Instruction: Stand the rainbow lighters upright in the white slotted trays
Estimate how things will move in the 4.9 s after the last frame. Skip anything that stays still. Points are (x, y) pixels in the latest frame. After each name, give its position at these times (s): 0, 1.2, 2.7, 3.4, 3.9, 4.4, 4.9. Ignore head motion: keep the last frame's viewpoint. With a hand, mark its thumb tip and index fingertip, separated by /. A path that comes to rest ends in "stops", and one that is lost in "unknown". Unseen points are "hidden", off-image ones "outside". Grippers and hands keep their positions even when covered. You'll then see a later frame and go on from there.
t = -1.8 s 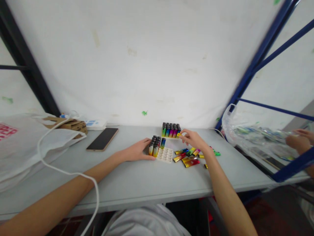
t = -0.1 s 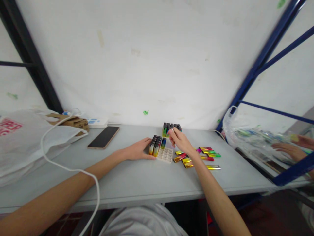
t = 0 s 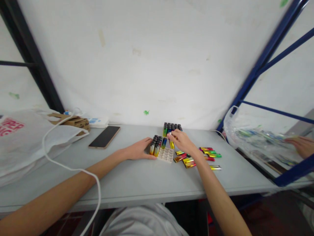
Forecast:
silver and gold lighter: (171, 142) (163, 144) (163, 144) (163, 144) (163, 144) (163, 144) hidden
blue and gold lighter: (180, 153) (180, 153) (171, 141) (177, 134) (178, 134) (173, 146) (164, 146)
right hand: (166, 134)/(172, 141) (180, 146)/(180, 146) (169, 138)/(169, 139) (171, 133)/(175, 139) (172, 133)/(176, 138) (167, 138)/(175, 145) (163, 147)/(168, 152)

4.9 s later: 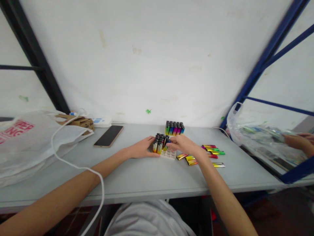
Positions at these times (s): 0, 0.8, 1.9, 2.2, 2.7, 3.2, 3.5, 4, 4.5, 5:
magenta and gold lighter: (203, 148) (203, 148) (200, 143) (185, 132) (177, 133) (175, 134) (175, 135) (171, 150) (166, 147) (165, 147)
right hand: (165, 145)/(171, 151) (213, 147)/(212, 146) (201, 144)/(199, 142) (184, 129)/(180, 129) (169, 132)/(175, 139) (168, 133)/(174, 139) (168, 135)/(175, 140) (167, 145)/(175, 151) (164, 147)/(169, 152) (175, 147)/(178, 150)

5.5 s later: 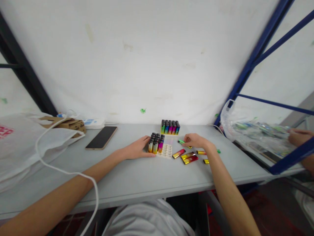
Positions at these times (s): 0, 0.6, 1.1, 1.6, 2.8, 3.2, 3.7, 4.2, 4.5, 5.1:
green and gold lighter: (184, 144) (177, 131) (177, 129) (176, 131) (163, 149) (161, 150) stops
red and gold lighter: (179, 153) (179, 153) (179, 153) (179, 153) (179, 153) (179, 153) (179, 152) (175, 137) (175, 134) (176, 134)
right hand: (184, 145)/(186, 143) (172, 131)/(174, 131) (169, 125)/(176, 135) (169, 129)/(175, 137) (161, 151)/(169, 155) (156, 151)/(168, 156) (183, 155)/(181, 152) (177, 135)/(177, 133) (170, 128)/(171, 131) (172, 127)/(177, 136)

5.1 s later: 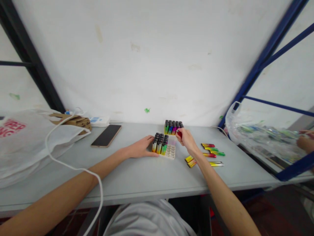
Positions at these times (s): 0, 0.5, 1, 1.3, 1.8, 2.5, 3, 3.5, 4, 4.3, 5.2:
red and gold lighter: (180, 134) (175, 135) (171, 141) (170, 142) (169, 142) (169, 142) (169, 142) (169, 142) (169, 142) (169, 142) hidden
red and gold lighter: (208, 145) (208, 145) (208, 145) (208, 145) (207, 142) (190, 129) (182, 131) (180, 132) (176, 132) (177, 143) (169, 143)
right hand: (176, 127)/(181, 136) (172, 131)/(171, 134) (168, 142)/(172, 138) (170, 145)/(170, 139) (206, 145)/(207, 144) (189, 122)/(187, 127) (176, 130)/(181, 137) (174, 130)/(179, 138) (172, 133)/(177, 139) (171, 139)/(177, 144) (197, 140)/(197, 142)

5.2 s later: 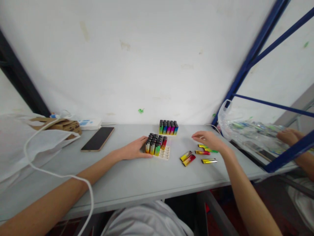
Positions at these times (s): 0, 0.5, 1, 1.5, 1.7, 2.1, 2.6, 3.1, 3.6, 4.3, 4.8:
green and gold lighter: (204, 146) (200, 140) (185, 130) (178, 127) (177, 130) (175, 130) (173, 131) (166, 148) (163, 146) stops
silver and gold lighter: (186, 156) (186, 156) (186, 156) (186, 156) (186, 156) (186, 156) (186, 156) (186, 156) (186, 156) (182, 157) (179, 144)
right hand: (191, 139)/(192, 141) (200, 140)/(203, 141) (185, 121)/(184, 127) (171, 122)/(176, 131) (169, 126)/(175, 135) (168, 128)/(173, 137) (167, 129)/(172, 135) (163, 144)/(170, 149) (163, 146)/(170, 150) (187, 156)/(185, 153) (184, 141)/(184, 139)

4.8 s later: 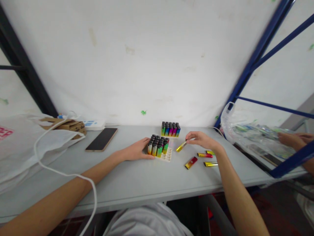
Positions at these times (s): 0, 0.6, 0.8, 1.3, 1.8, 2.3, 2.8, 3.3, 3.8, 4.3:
silver and gold lighter: (182, 146) (181, 136) (178, 136) (176, 134) (175, 135) (174, 133) (166, 150) stops
red and gold lighter: (191, 163) (191, 163) (191, 163) (191, 163) (191, 163) (191, 163) (191, 163) (191, 163) (187, 162) (182, 139)
right hand: (186, 143)/(186, 141) (174, 128)/(172, 128) (173, 129)/(171, 133) (169, 130)/(177, 140) (169, 132)/(176, 141) (168, 132)/(175, 139) (166, 148)/(171, 154) (168, 153)/(171, 154) (188, 166)/(187, 162) (178, 135)/(180, 138)

